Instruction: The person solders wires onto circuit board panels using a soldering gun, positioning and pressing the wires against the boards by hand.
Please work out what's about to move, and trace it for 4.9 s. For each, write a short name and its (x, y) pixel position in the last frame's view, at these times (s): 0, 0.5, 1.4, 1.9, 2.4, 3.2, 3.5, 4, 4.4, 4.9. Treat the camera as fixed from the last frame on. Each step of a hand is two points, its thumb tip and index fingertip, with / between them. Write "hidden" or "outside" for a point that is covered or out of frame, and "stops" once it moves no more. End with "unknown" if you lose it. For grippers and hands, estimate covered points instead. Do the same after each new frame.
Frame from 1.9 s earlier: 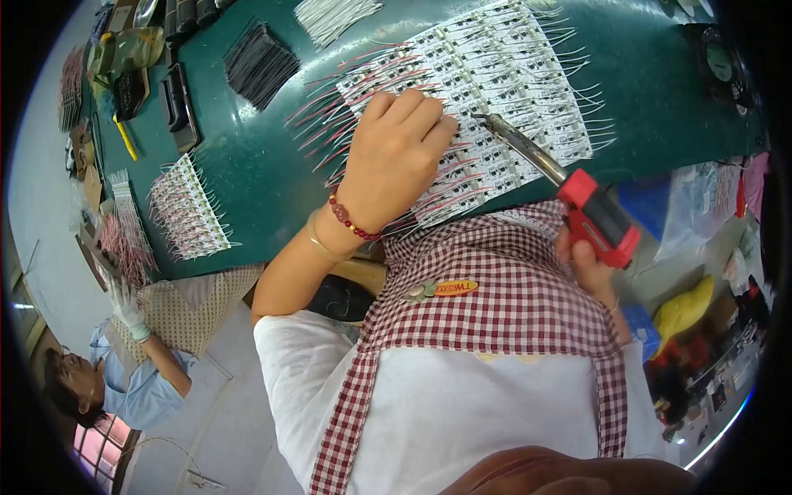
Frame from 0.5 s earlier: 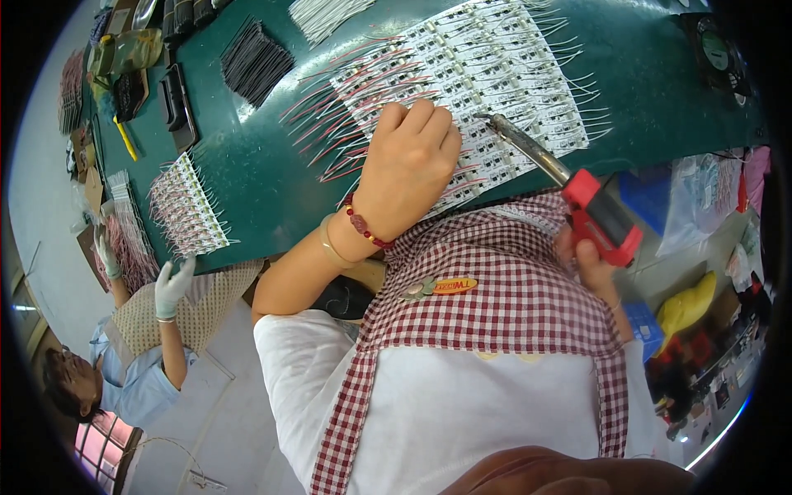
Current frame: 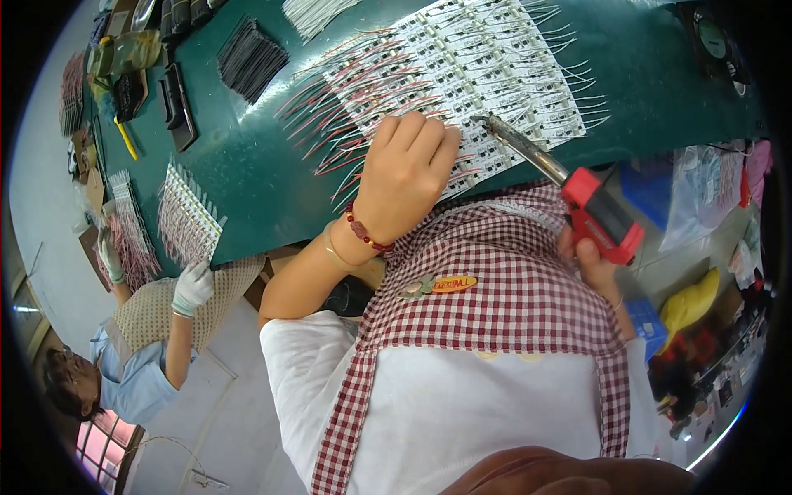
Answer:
red soldering gun: (587, 200) (572, 201) (575, 212) (577, 212) (579, 214) (580, 221) (576, 223) (582, 224) (587, 230) (584, 231)
left hand: (440, 150)/(456, 133) (440, 152)/(441, 142) (438, 157)/(457, 143) (437, 160)/(457, 146) (433, 159)/(455, 145) (443, 166)/(461, 155) (443, 169)/(461, 157) (444, 170)/(462, 158) (451, 186)/(462, 165) (453, 183)/(468, 168)
right hand: (576, 245)/(566, 244) (556, 243)/(551, 235) (561, 252)/(555, 238) (562, 253)/(555, 241) (561, 253)/(556, 240) (567, 259)/(561, 243) (558, 255)/(557, 243) (567, 262)/(562, 245) (580, 268)/(570, 244) (571, 269)/(567, 247)

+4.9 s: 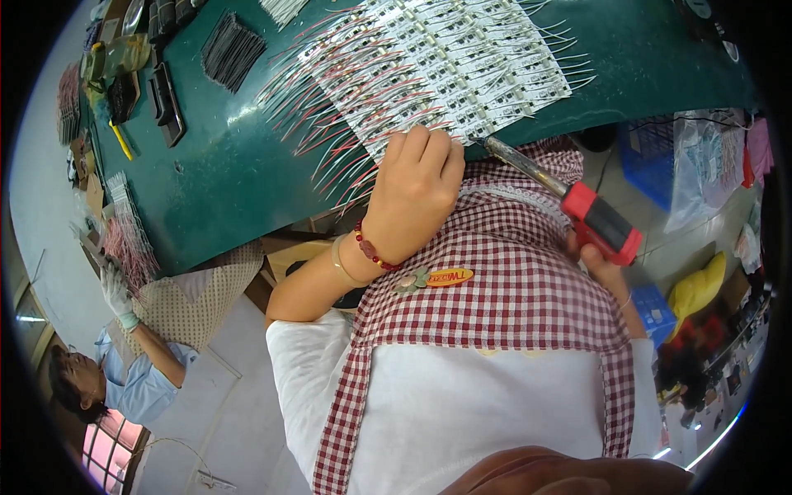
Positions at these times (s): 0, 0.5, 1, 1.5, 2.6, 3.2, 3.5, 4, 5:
red soldering gun: (588, 210) (577, 206) (584, 206) (624, 150) (614, 99) (597, 79) hidden hidden (597, 78)
white circuit board panel with wires: (437, 62) (437, 62) (437, 62) (437, 62) (419, 88) (407, 91) hidden hidden (410, 87)
left hand: (445, 162)/(459, 146) (440, 158)/(452, 139) (436, 158)/(452, 140) (262, 78)/(256, 80) (388, 3)/outside (352, 16)/(345, 21) (314, 19)/(308, 24) (400, 9)/(389, 9) (363, 28)/(346, 37)
right hand: (575, 251)/(570, 229) (564, 243)/(562, 232) (570, 243)/(565, 228) (628, 197)/(600, 157) (613, 117)/(572, 81) (593, 106)/(549, 72) unknown

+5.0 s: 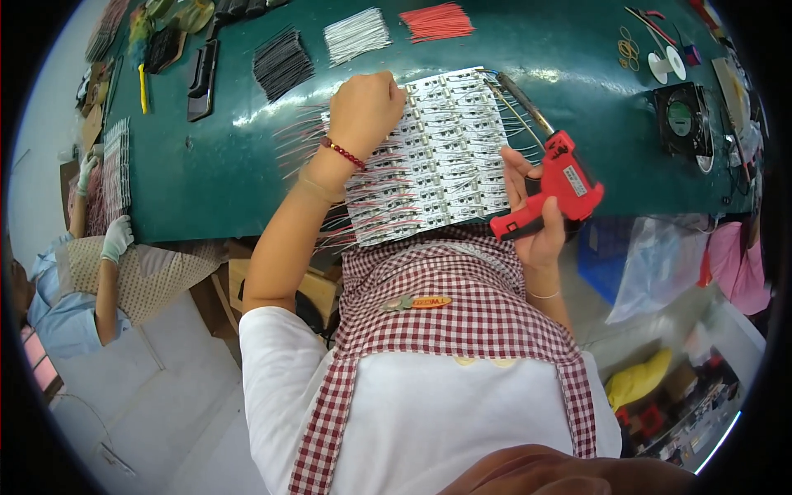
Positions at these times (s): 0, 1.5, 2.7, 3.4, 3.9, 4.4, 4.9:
left hand: (400, 93)/(384, 95) (409, 109)/(403, 108) (393, 126)/(384, 130) (425, 129)/(413, 130) (437, 141)/(430, 132) (397, 155)/(387, 158) (444, 164)/(435, 161)

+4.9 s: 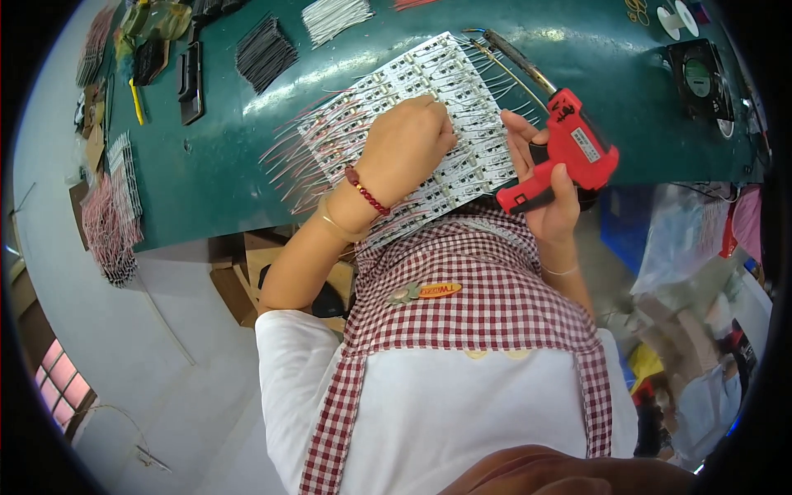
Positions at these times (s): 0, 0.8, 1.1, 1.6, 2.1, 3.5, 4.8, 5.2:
left hand: (448, 135)/(438, 133) (403, 118)/(398, 118) (384, 119)/(377, 117) (454, 134)/(446, 130) (414, 135)/(407, 130) (404, 148)/(393, 150) (465, 168)/(462, 155) (445, 163)/(435, 164)

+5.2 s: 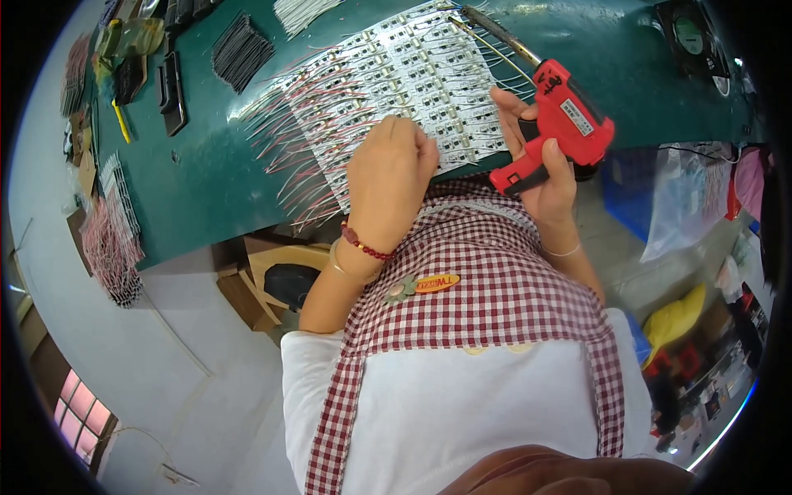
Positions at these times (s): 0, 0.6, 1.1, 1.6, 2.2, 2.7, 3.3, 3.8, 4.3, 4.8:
red soldering gun: (566, 114) (564, 113) (566, 113) (567, 113) (567, 113) (566, 112) (565, 111) (590, 123) (641, 123) (658, 120)
left hand: (433, 144)/(422, 147) (400, 155)/(389, 164) (456, 163)/(455, 154) (419, 162)/(412, 165) (408, 172)/(416, 158) (404, 174)/(411, 161) (423, 175)/(418, 175) (382, 20)/(370, 10) outside outside

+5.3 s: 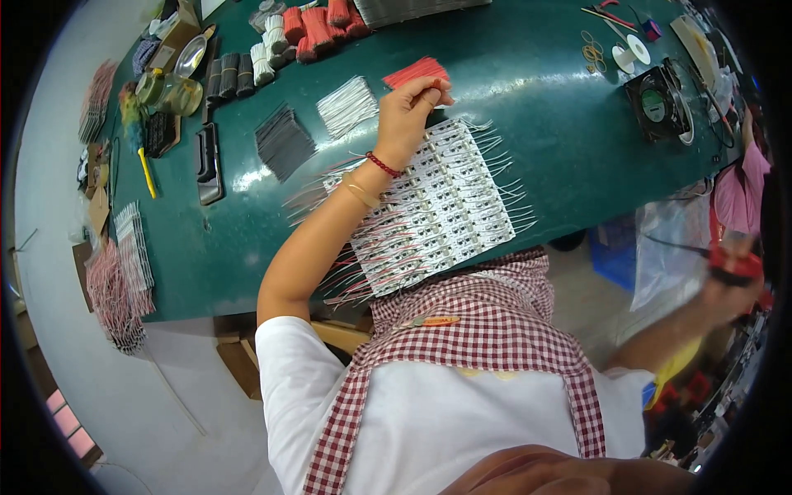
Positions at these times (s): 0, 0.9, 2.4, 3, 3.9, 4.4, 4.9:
red soldering gun: (735, 265) (551, 185) (521, 206) (530, 209) (532, 228) (532, 226) (534, 237)
small bunch of red wires: (431, 89) (404, 146) (412, 152) (414, 150) (421, 160) (421, 159) (425, 169)
left hand: (436, 89)/(444, 88) (393, 155)/(405, 144) (402, 165)/(406, 156) (402, 166)/(406, 157) (410, 175)/(418, 165) (411, 174)/(417, 165) (413, 185)/(423, 172)
right hand: (757, 270)/(747, 227) (546, 203)/(529, 193) (500, 235)/(504, 227) (507, 238)/(507, 237) (507, 259)/(507, 249) (507, 254)/(508, 246) (515, 263)/(512, 257)

